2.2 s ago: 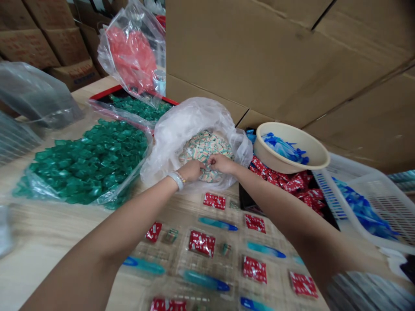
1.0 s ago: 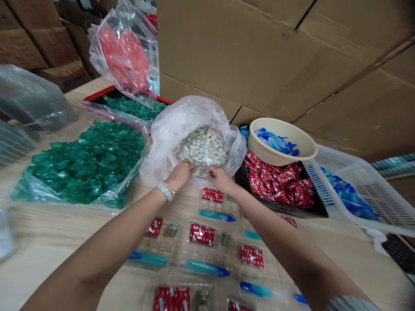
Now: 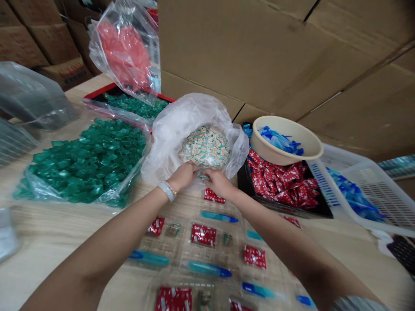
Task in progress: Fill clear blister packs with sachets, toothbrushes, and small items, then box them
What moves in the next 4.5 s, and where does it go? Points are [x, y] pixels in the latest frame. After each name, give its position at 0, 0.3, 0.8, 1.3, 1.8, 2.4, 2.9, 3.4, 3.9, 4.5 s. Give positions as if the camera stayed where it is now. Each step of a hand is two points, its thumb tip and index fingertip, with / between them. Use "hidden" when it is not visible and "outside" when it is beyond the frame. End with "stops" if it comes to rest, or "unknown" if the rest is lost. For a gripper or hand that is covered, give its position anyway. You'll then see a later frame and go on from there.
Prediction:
small white and green packet: hidden hidden hidden hidden [196, 168] [193, 159] outside outside outside hidden
small white and green packet: hidden hidden hidden hidden [204, 171] [253, 205] [357, 275] outside [294, 267] [276, 254]
left hand: [197, 173]/[202, 173] [197, 173]/[202, 174] [199, 175]/[205, 173] [193, 170]/[198, 169] [195, 172]/[200, 172] [195, 162]/[196, 157] outside outside outside outside
right hand: [207, 181]/[202, 178] [207, 180]/[201, 177] [206, 180]/[202, 177] [209, 175]/[206, 173] [207, 177]/[201, 174] [215, 166]/[211, 164] [388, 308]/[373, 290] outside [308, 285]/[301, 277] [293, 266]/[284, 261]

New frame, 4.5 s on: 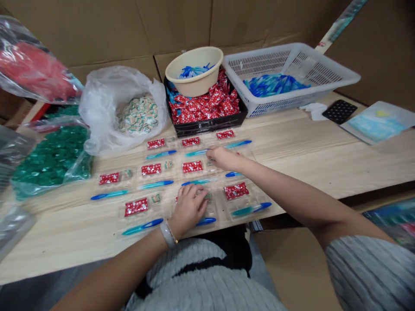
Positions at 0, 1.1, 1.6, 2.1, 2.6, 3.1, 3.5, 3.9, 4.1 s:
left hand: [206, 201]/[210, 194] [207, 160]/[207, 161] [207, 159]/[209, 160] [210, 162]/[210, 162] [208, 158]/[209, 159] [207, 161]/[209, 163] [159, 132]/[162, 135] [135, 115]/[138, 116] [142, 113]/[143, 111]
right hand: [213, 160]/[209, 161] [216, 158]/[214, 162] [213, 157]/[212, 160] [218, 160]/[215, 162] [216, 158]/[214, 159] [213, 158]/[212, 162] [171, 128]/[172, 133] [150, 113]/[146, 111] [150, 113]/[147, 110]

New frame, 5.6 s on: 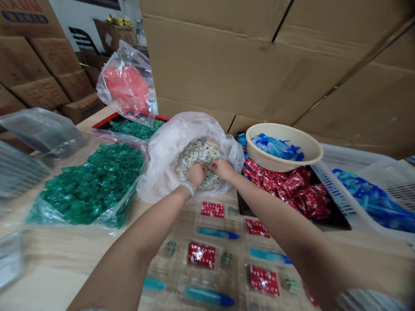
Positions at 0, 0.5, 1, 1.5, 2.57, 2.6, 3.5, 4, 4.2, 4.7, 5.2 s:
left hand: [206, 171]/[206, 166] [207, 167]/[208, 169] [208, 166]/[210, 167] [203, 166]/[206, 167] [206, 176]/[208, 176] [206, 176]/[209, 176] [207, 180]/[209, 179] [204, 180]/[208, 179] [208, 183]/[213, 183] [210, 187]/[214, 187] [204, 178]/[208, 177]
right hand: [212, 169]/[211, 170] [215, 170]/[214, 170] [216, 167]/[213, 167] [211, 168]/[210, 167] [217, 178]/[212, 178] [217, 178]/[212, 178] [219, 179]/[213, 176] [220, 184]/[214, 182] [219, 184]/[215, 183] [220, 184]/[214, 182] [217, 183]/[214, 183]

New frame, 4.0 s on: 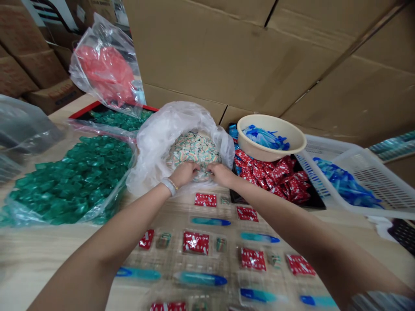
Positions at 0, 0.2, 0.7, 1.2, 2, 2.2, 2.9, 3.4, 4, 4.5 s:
left hand: [196, 172]/[201, 172] [200, 175]/[205, 175] [202, 179]/[207, 179] [196, 170]/[200, 169] [203, 167]/[206, 167] [204, 168]/[206, 168] [191, 177]/[193, 177] [189, 180]/[195, 172] [190, 180]/[195, 176] [177, 170]/[180, 168]
right hand: [212, 175]/[207, 174] [212, 176]/[207, 174] [213, 175]/[207, 174] [209, 175]/[206, 175] [214, 174]/[209, 175] [214, 174]/[209, 174] [211, 161]/[210, 162] [211, 163]/[209, 162] [208, 177]/[203, 178] [203, 178]/[198, 177]

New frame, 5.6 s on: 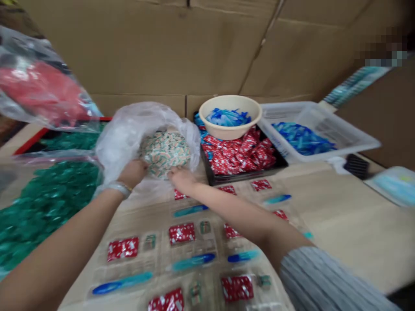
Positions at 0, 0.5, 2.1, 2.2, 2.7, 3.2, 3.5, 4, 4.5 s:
small white and green packet: [145, 164] [164, 162] [250, 189] [249, 189] [248, 188] [247, 188] [247, 188] [247, 188] hidden
small white and green packet: [169, 175] [184, 172] [282, 180] [282, 179] [282, 180] [282, 179] [285, 180] [282, 181] [280, 182]
left hand: [148, 170]/[149, 172] [167, 161]/[167, 160] [252, 193]/[252, 191] [252, 190]/[251, 189] [247, 191]/[244, 192] [286, 193]/[279, 193] [293, 186]/[287, 185] [296, 189]/[291, 185] [162, 162]/[158, 168]
right hand: [175, 179]/[171, 179] [190, 178]/[185, 177] [291, 181]/[283, 179] [292, 181]/[283, 177] [293, 182]/[285, 177] [295, 182]/[286, 180] [296, 184]/[289, 181] [294, 184]/[284, 180] [205, 168]/[210, 174]

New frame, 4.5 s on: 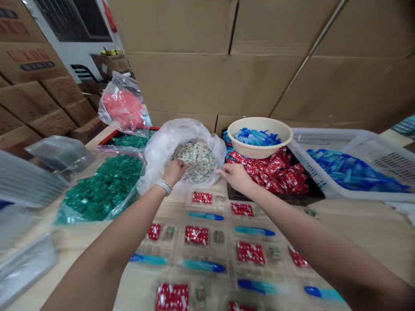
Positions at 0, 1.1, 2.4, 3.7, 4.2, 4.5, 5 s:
left hand: [188, 164]/[184, 168] [184, 173]/[187, 173] [184, 173]/[188, 172] [184, 171]/[188, 171] [181, 172]/[186, 170] [183, 169]/[188, 168] [185, 168]/[187, 168]
right hand: [223, 174]/[227, 181] [192, 172]/[190, 175] [194, 170]/[192, 169] [196, 168]/[192, 168] [194, 171]/[192, 169] [193, 173]/[189, 173] [194, 172]/[191, 169]

